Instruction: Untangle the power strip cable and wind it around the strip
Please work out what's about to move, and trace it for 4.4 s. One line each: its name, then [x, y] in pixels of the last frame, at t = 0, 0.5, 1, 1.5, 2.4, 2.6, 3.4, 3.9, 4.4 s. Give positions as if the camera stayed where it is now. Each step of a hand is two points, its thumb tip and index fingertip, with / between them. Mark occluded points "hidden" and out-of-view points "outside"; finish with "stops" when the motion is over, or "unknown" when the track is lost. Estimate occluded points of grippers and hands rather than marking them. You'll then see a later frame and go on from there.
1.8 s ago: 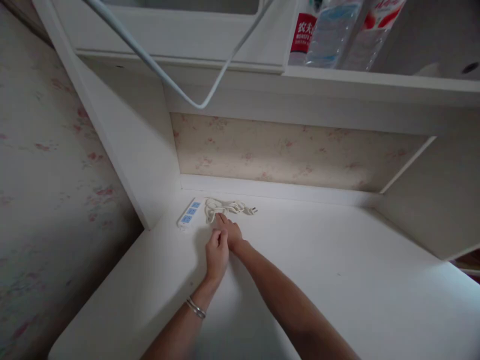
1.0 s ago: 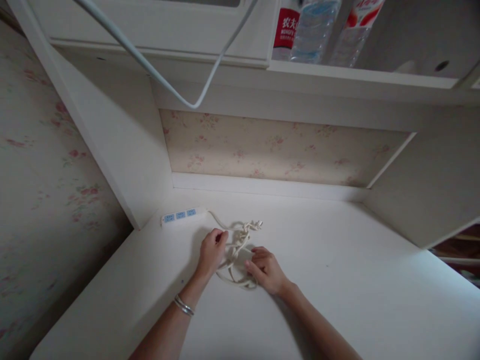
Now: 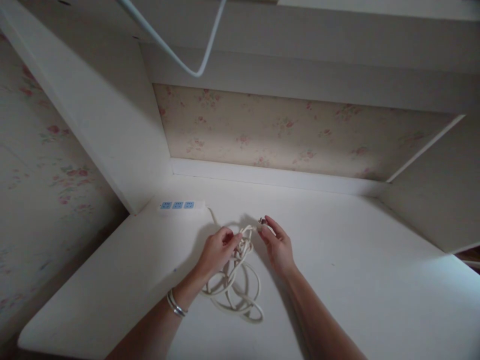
white power strip with long cream cable: [239, 252] [234, 255] [231, 258] [231, 258] [230, 258] [231, 257] [236, 253] stops
left hand: [239, 235]/[237, 241] [236, 230]/[239, 235] [237, 229]/[237, 230] [237, 230]/[238, 231] [230, 226]/[232, 228] [232, 227]/[234, 229] [237, 235]/[239, 227] [238, 239]/[240, 239] [245, 246]/[240, 241]
right hand: [265, 227]/[266, 217] [257, 241]/[259, 227] [252, 245]/[252, 234] [255, 237]/[248, 232] [250, 239]/[252, 230] [250, 237]/[250, 237] [261, 229]/[265, 230] [250, 241]/[248, 232] [246, 244]/[245, 238]

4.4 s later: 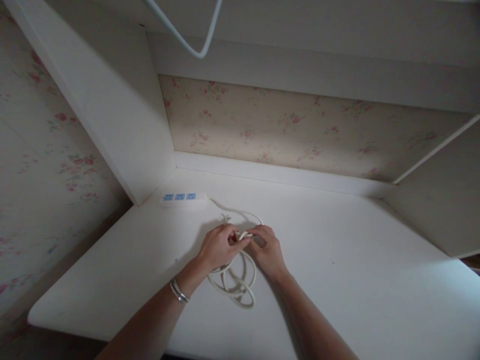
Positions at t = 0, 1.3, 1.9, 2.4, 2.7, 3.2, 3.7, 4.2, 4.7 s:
left hand: [246, 240]/[241, 235] [232, 225]/[235, 230] [238, 227]/[240, 223] [240, 225]/[242, 234] [239, 224]/[242, 226] [240, 225]/[243, 229] [250, 248]/[248, 228] [248, 249]/[254, 239] [246, 246]/[253, 236]
right hand: [247, 238]/[246, 233] [245, 242]/[244, 249] [260, 225]/[251, 229] [264, 225]/[254, 229] [267, 221]/[257, 229] [264, 228]/[260, 226] [274, 219]/[271, 220] [260, 226]/[255, 223] [269, 223]/[259, 222]

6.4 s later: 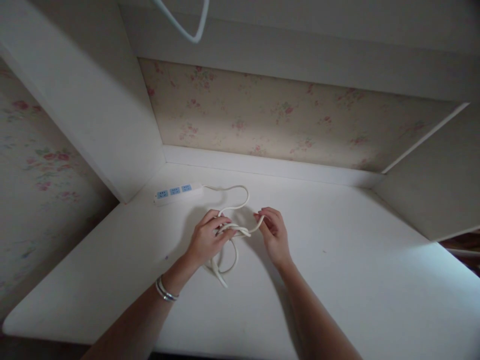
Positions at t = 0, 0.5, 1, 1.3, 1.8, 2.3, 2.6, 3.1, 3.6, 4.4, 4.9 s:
white power strip with long cream cable: [233, 230] [231, 232] [232, 235] [234, 238] [233, 240] [232, 243] [233, 246] [232, 247] [231, 249] [228, 240] [224, 241]
left hand: [233, 229]/[233, 223] [230, 222]/[230, 227] [231, 228]/[237, 220] [241, 242]/[244, 231] [235, 231]/[238, 230] [236, 229]/[239, 231] [241, 237]/[245, 226] [240, 238]/[247, 228] [242, 237]/[243, 241] [233, 223]/[233, 224] [229, 219]/[229, 223]
right hand: [259, 221]/[258, 213] [260, 215]/[251, 211] [260, 217]/[257, 216] [256, 219]/[253, 218] [254, 220]/[250, 222] [248, 224]/[244, 225] [247, 222]/[243, 213] unknown

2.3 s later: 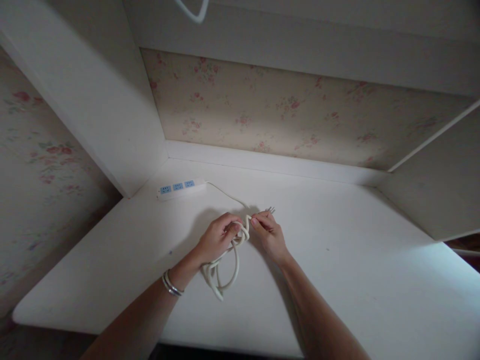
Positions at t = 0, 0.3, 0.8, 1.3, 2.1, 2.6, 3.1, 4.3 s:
left hand: [240, 225]/[243, 228] [245, 234]/[249, 223] [244, 235]/[251, 225] [246, 234]/[247, 238] [237, 220]/[237, 221] [234, 216]/[233, 219] [230, 212]/[230, 214] [232, 214]/[232, 214]
right hand: [252, 221]/[248, 222] [251, 219]/[247, 210] unknown

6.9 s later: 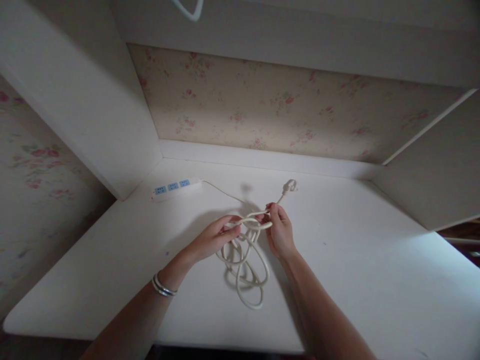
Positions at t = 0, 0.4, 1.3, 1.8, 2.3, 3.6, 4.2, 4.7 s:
white power strip with long cream cable: [243, 238] [239, 233] [235, 238] [229, 233] [232, 229] [240, 230] [238, 236] [237, 237]
left hand: [241, 228]/[246, 224] [231, 217]/[230, 229] [230, 217]/[232, 216] [223, 212]/[224, 216] [219, 206]/[220, 212] [233, 216]/[234, 223] [239, 222]/[239, 229] [235, 219]/[238, 224]
right hand: [273, 205]/[267, 207] [284, 201]/[280, 201] [246, 234]/[239, 222] [251, 229]/[248, 225] [293, 206]/[288, 211] [287, 204]/[279, 203] [259, 212]/[252, 210] [253, 215]/[248, 228]

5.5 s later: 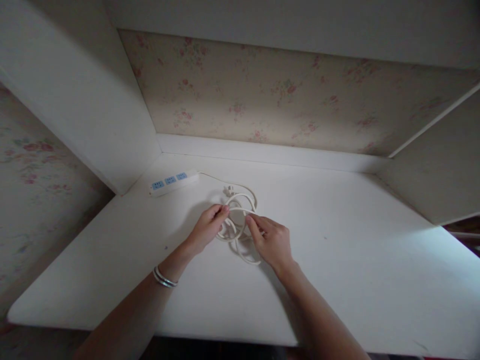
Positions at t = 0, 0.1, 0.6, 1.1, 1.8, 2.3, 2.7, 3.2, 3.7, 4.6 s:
white power strip with long cream cable: [237, 222] [236, 216] [233, 213] [229, 212] [229, 219] [226, 214] [230, 206] [231, 207] [237, 210] [236, 206]
left hand: [230, 208]/[228, 217] [234, 211]/[230, 220] [218, 201]/[216, 214] [214, 199]/[214, 209] [211, 199]/[214, 208] [208, 197]/[210, 207] [216, 200]/[216, 205] [216, 199]/[222, 201] [221, 206]/[230, 202] [226, 210]/[231, 211]
right hand: [249, 222]/[245, 219] [245, 222]/[242, 217] [248, 256]/[250, 253] [262, 223]/[245, 221] [287, 257]/[273, 254] [302, 209]/[312, 198] [280, 200]/[281, 201] [280, 204]/[281, 201] [310, 198]/[311, 197] [332, 155]/[330, 161]

